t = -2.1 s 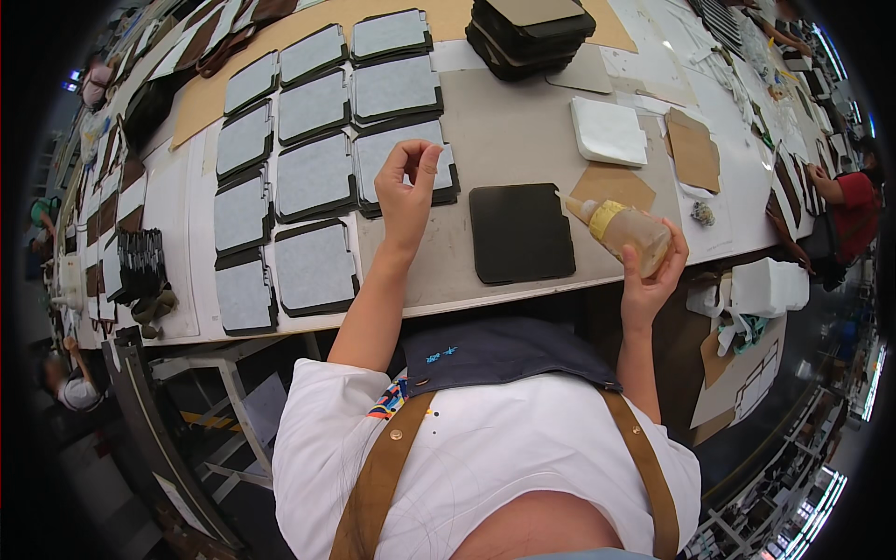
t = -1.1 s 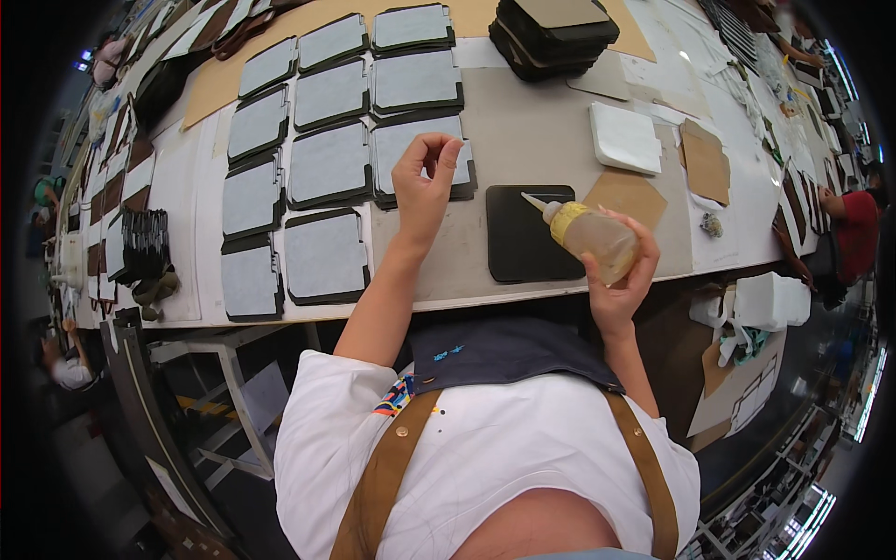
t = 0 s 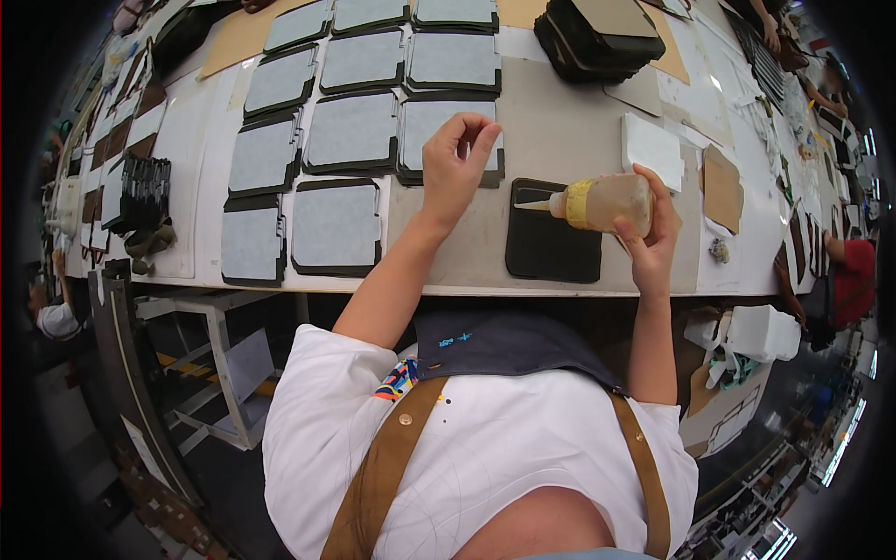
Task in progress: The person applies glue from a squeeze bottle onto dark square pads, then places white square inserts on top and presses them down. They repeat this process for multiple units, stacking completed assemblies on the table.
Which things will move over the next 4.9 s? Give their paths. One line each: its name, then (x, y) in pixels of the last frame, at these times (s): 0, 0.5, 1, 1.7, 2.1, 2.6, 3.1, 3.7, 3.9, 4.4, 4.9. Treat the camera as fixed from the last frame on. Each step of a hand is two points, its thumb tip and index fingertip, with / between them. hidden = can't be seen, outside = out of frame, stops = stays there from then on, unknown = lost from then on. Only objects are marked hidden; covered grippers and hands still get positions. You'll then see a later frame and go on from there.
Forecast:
glue squeeze bottle with yellow collar: (602, 204) (596, 246) (680, 210) (673, 216) (673, 228) (675, 244) (672, 248) (672, 274) (673, 300) (640, 333) (611, 334)
right hand: (612, 219)/(637, 168) (610, 264)/(628, 202) (706, 218)/(708, 192) (688, 222)/(700, 188) (684, 240)/(704, 197) (686, 257)/(707, 212) (681, 262)/(702, 216) (692, 290)/(702, 244) (697, 315)/(699, 287) (636, 347)/(680, 339) (589, 354)/(650, 339)

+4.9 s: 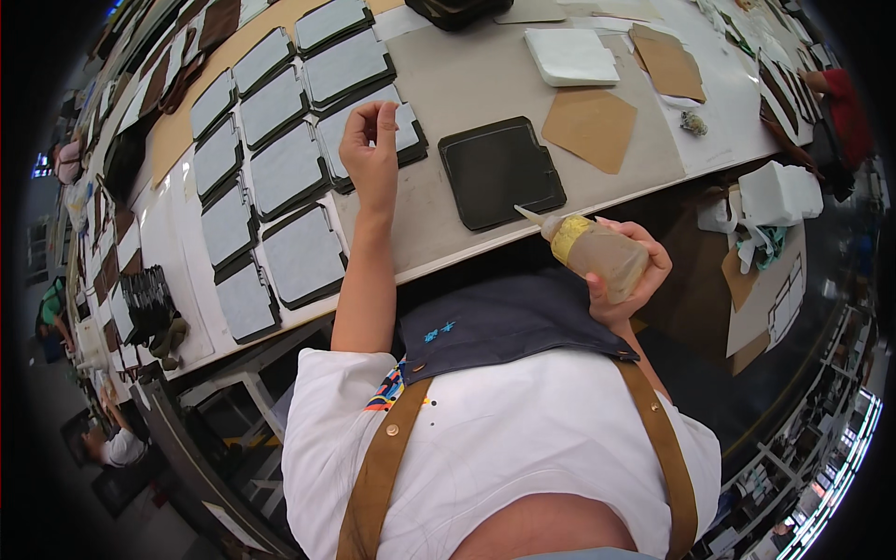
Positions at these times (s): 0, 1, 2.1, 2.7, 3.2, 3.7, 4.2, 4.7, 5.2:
glue squeeze bottle with yellow collar: (594, 251) (653, 154) stops
white square insert sheet: hidden hidden (716, 22) (499, 147) (519, 180) (501, 171) stops
left hand: (389, 105)/(392, 108) (393, 111)/(397, 114) (433, 108)/(450, 93) (458, 133)/(498, 119) (486, 191)/(460, 147) (477, 191)/(466, 164) stops
right hand: (579, 280)/(643, 241) (666, 146)/(696, 134) (725, 48)/(718, 51) (541, 145)/(545, 111) (551, 165)/(550, 165) (529, 156)/(539, 157) (529, 156)/(539, 152) (533, 156)/(532, 140) (533, 156)/(533, 142)

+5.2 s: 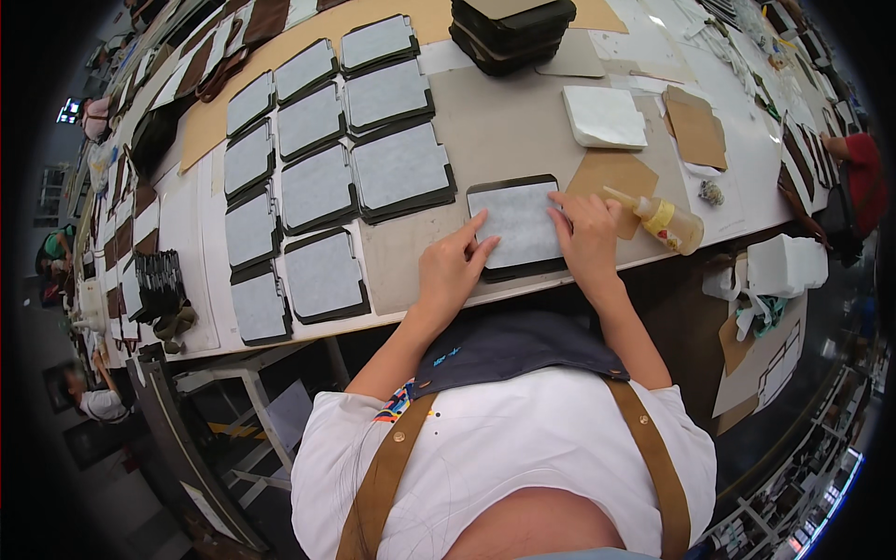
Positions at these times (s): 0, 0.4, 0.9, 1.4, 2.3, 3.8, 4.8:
dark square pad: (518, 227) (518, 227) (518, 227) (518, 227) (518, 227) (482, 211) (318, 191)
white square insert sheet: (518, 225) (519, 226) (519, 225) (519, 225) (519, 225) (484, 211) (317, 188)
left hand: (493, 243)/(484, 215) (473, 238)/(473, 217) (470, 239)/(466, 210) (495, 248)/(480, 195) (480, 299)/(490, 266) (437, 199)/(433, 193) (282, 190)/(274, 183)
right hand: (554, 213)/(556, 199) (556, 214)/(556, 198) (566, 213)/(571, 186) (537, 257)/(557, 194) (567, 282)/(573, 249) (565, 263)/(569, 254) (690, 232)/(702, 218)

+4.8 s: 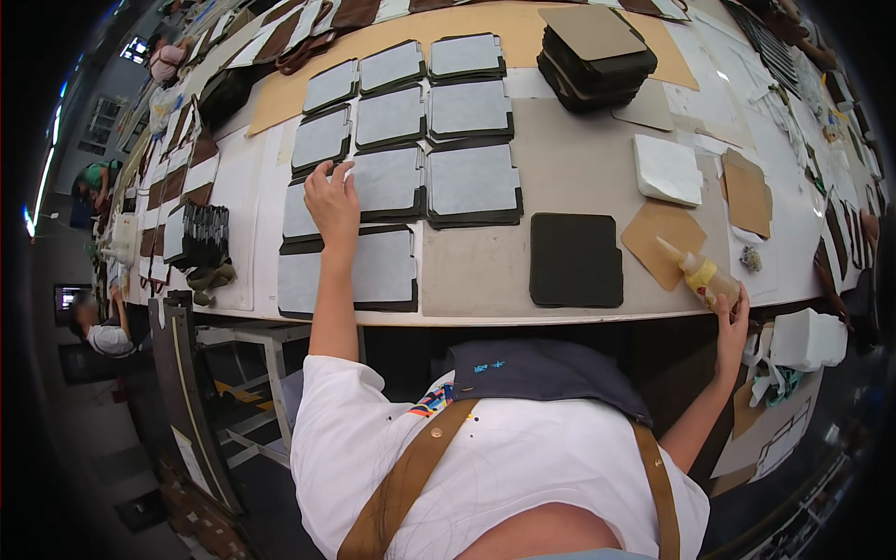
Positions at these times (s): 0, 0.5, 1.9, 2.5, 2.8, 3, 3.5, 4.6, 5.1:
glue squeeze bottle with yellow collar: (708, 281) (728, 275) (674, 270) (672, 271) (656, 270) (640, 267) (603, 250) (609, 256) (710, 230)
left hand: (352, 174)/(345, 166) (430, 164)/(423, 170) (500, 177)/(496, 174) (499, 176)/(496, 174) unknown
right hand: (727, 294)/(739, 282) (747, 291)/(753, 272) (678, 279)/(709, 264) (674, 280)/(706, 265) (656, 282)/(690, 261) (636, 280)/(674, 257) (602, 266)/(641, 228) (622, 271)/(635, 215) (747, 235)/(719, 204)

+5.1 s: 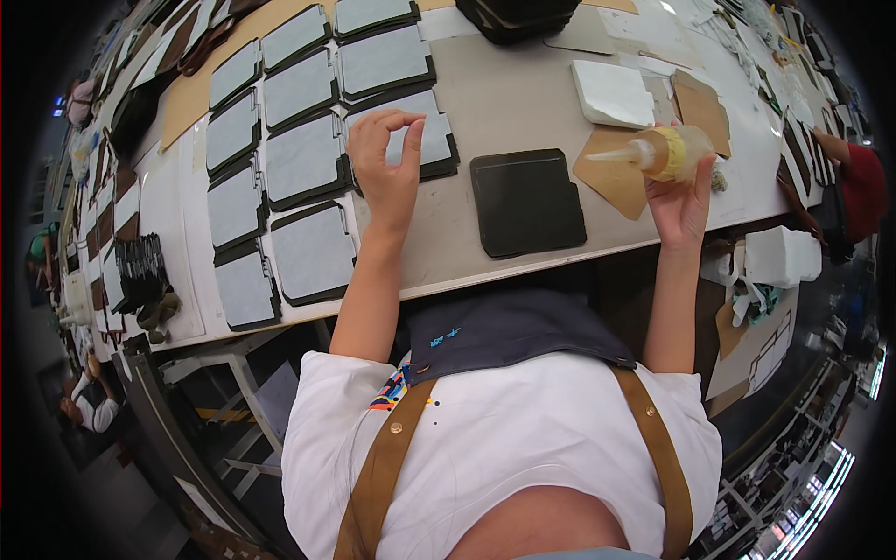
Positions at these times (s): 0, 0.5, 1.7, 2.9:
glue squeeze bottle with yellow collar: (671, 153) (646, 142) (660, 178) (682, 227)
right hand: (713, 155)/(675, 125) (663, 143)/(672, 110) (669, 194)/(680, 138) (714, 239)/(702, 200)

